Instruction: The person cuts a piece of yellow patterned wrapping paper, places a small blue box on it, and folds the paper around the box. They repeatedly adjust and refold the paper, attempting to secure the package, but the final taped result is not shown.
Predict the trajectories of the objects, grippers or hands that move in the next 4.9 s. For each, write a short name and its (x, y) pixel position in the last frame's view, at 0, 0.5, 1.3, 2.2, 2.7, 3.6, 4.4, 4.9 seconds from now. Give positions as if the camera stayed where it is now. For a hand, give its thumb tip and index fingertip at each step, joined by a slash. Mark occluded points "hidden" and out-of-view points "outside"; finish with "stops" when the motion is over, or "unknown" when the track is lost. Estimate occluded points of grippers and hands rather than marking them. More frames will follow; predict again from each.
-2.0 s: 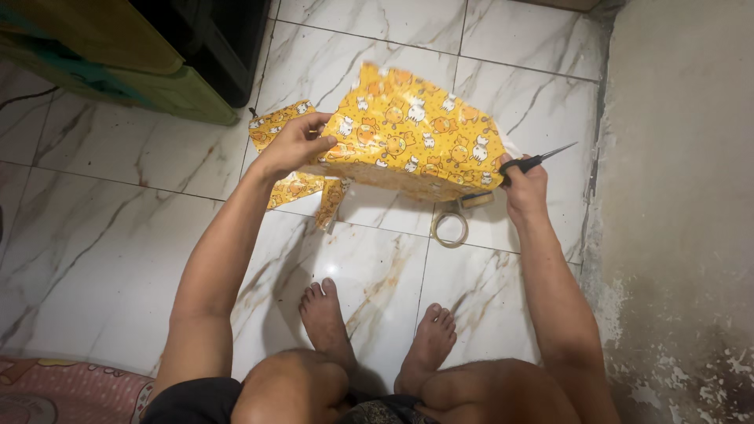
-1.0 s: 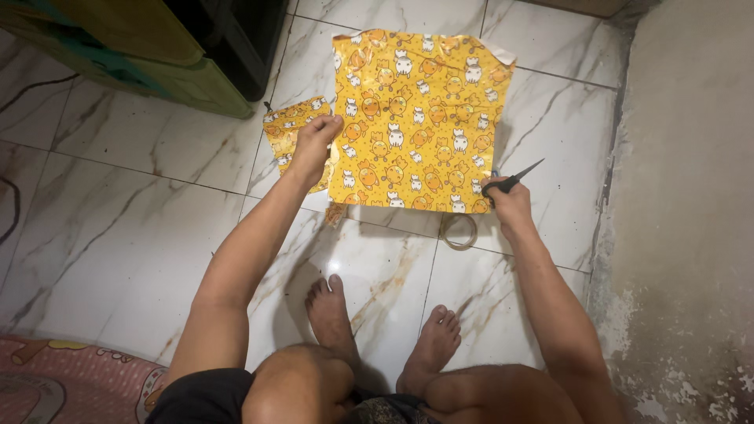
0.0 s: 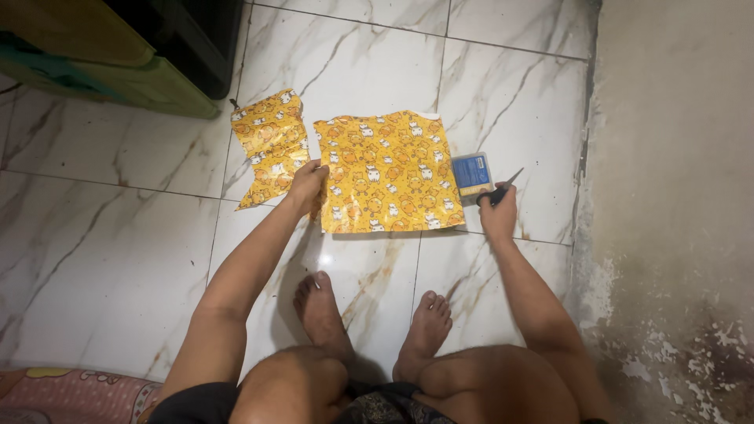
yellow patterned wrapping paper sheet: (386, 172) (373, 177) (371, 176) (377, 182) (374, 168) (401, 176) (388, 184) (386, 182)
scissors with dark green handles: (501, 191) (493, 212) hidden hidden (488, 213) stops
small blue box: (471, 173) (471, 173) (471, 173) (494, 149) (494, 149) (494, 149) (494, 149) (492, 155)
roll of clear tape: (443, 217) (443, 217) (443, 217) (460, 233) (465, 234) (477, 235) stops
left hand: (326, 168)/(330, 167) (319, 163)/(324, 157) (316, 161)/(323, 156) (322, 165)/(313, 145) (332, 160)/(353, 142) (351, 132)/(344, 139) (338, 174)/(326, 189) (334, 189)/(328, 183)
right hand: (483, 192)/(497, 187) (482, 216)/(507, 204) (458, 206)/(461, 195) (469, 224)/(457, 210) (452, 224)/(447, 188) (424, 216)/(444, 185) (452, 189)/(467, 196) (471, 180)/(504, 162)

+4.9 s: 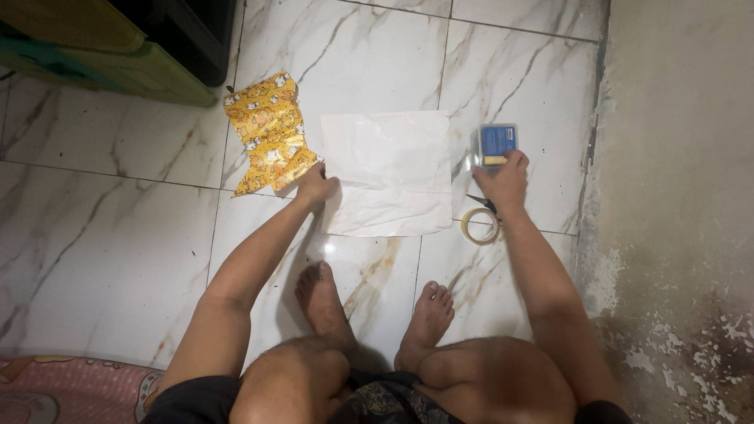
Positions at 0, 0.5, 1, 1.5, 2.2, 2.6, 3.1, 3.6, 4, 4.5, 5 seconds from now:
yellow patterned wrapping paper sheet: (386, 173) (396, 179) (397, 186) (399, 185) (401, 184) (407, 183) stops
small blue box: (496, 145) (485, 144) (410, 172) (401, 180) (397, 177) (398, 176) (404, 174) stops
left hand: (334, 181)/(328, 174) (342, 183)/(339, 164) (355, 187)/(352, 184) (352, 182)/(346, 178) (356, 176)/(357, 176) (383, 181)/(377, 166) (382, 186)/(382, 155) (391, 177)/(388, 152) (373, 202)/(365, 157) (395, 200)/(382, 169) (387, 200)/(389, 167)
right hand: (474, 170)/(508, 152) (464, 169)/(502, 142) (394, 201)/(426, 163) (390, 205)/(429, 168) (399, 186)/(412, 170) (397, 187)/(407, 180) (406, 188)/(421, 173) (404, 187)/(427, 172) (398, 192)/(407, 170) (395, 199)/(408, 171) (392, 191)/(408, 170)

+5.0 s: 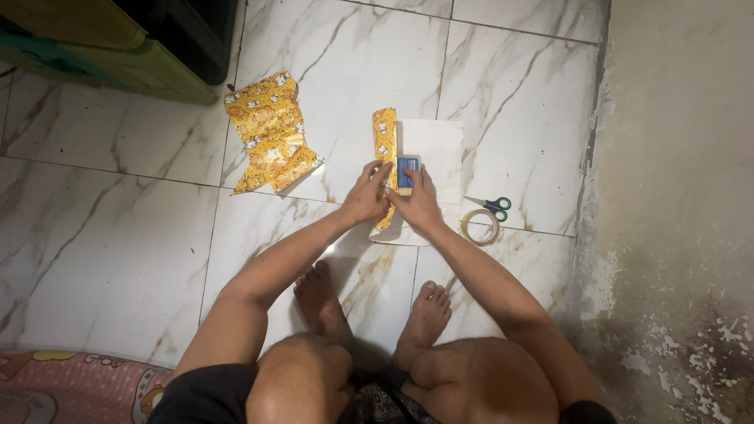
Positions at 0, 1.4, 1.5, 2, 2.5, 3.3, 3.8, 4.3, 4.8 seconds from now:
right hand: (391, 189)/(407, 169) (390, 194)/(413, 190) (390, 198)/(409, 197) (382, 223)/(380, 217) (388, 245)/(392, 245) (443, 173)/(450, 176) (425, 172)/(430, 165) (401, 181)/(417, 154) (408, 187)/(404, 152)

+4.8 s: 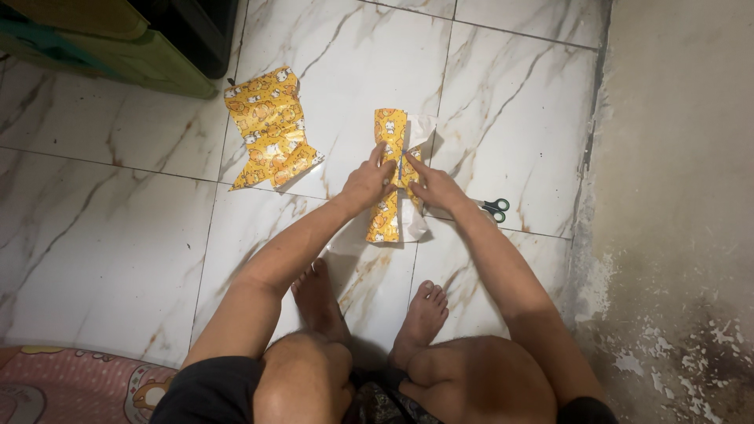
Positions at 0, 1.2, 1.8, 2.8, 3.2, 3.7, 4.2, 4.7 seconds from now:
left hand: (392, 190)/(394, 166) (389, 174)/(378, 170) (391, 182)/(376, 173) (390, 184)/(389, 161) (393, 185)/(394, 162) (393, 184)/(391, 160) (394, 193)/(394, 160) (341, 155)/(337, 143)
right hand: (410, 187)/(407, 152) (402, 182)/(434, 152) (399, 187)/(415, 171) (404, 174)/(413, 172) (403, 183)/(398, 157) (404, 182)/(414, 160) (392, 188)/(412, 156) (442, 192)/(468, 165)

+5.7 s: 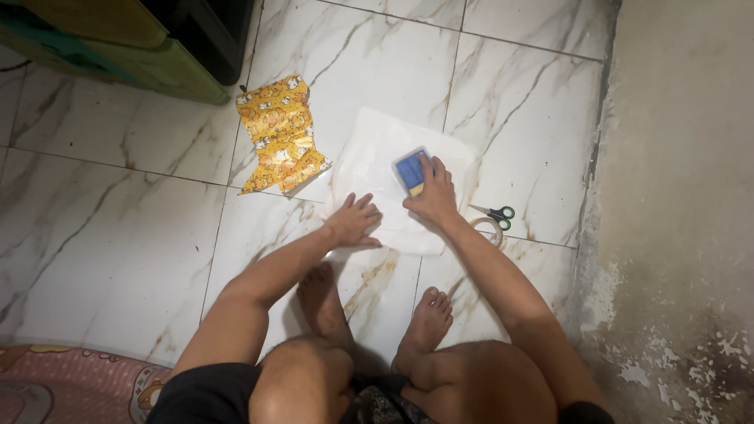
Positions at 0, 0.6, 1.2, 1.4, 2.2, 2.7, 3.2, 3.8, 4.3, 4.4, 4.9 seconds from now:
small blue box: (415, 172) (403, 180) (397, 180) (395, 180) (394, 178) (400, 178) (402, 178) (399, 176) (394, 187) stops
left hand: (379, 246)/(379, 216) (358, 207)/(353, 172) (351, 192)/(343, 161) (347, 193)/(348, 170) (352, 179)/(339, 167) (390, 181)/(387, 173) (387, 185)/(377, 155) (367, 166)/(362, 153) (337, 174)/(341, 164) (338, 164)/(335, 170) (360, 173)/(363, 149)
right hand: (409, 203)/(423, 156) (392, 208)/(416, 164) (392, 209)/(415, 153) (403, 210)/(405, 154) (398, 208)/(402, 156) (398, 208)/(401, 157) (398, 200)/(403, 155) (392, 198)/(399, 170) (395, 210)/(398, 172) stops

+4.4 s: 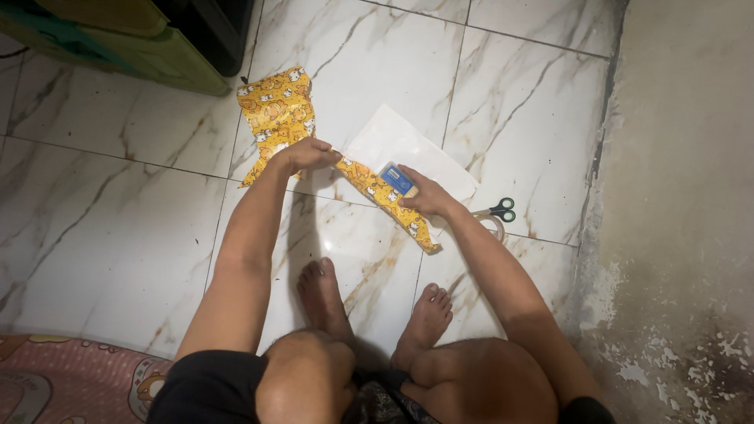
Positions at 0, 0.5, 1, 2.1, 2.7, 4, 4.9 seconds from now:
yellow patterned wrapping paper sheet: (401, 179) (403, 176) (399, 174) (387, 162) (387, 163) (389, 173) (391, 178)
left hand: (340, 158)/(336, 164) (362, 168)/(366, 143) (386, 208)/(398, 164) (386, 190)/(385, 155) (387, 192)/(387, 156) (376, 223)/(388, 177) (379, 200)/(379, 177)
right hand: (401, 205)/(402, 166) (400, 205)/(398, 165) (407, 203)/(420, 167) (445, 196)/(442, 196) (401, 202)/(413, 162) (393, 224)/(399, 176) (397, 199)/(403, 183)

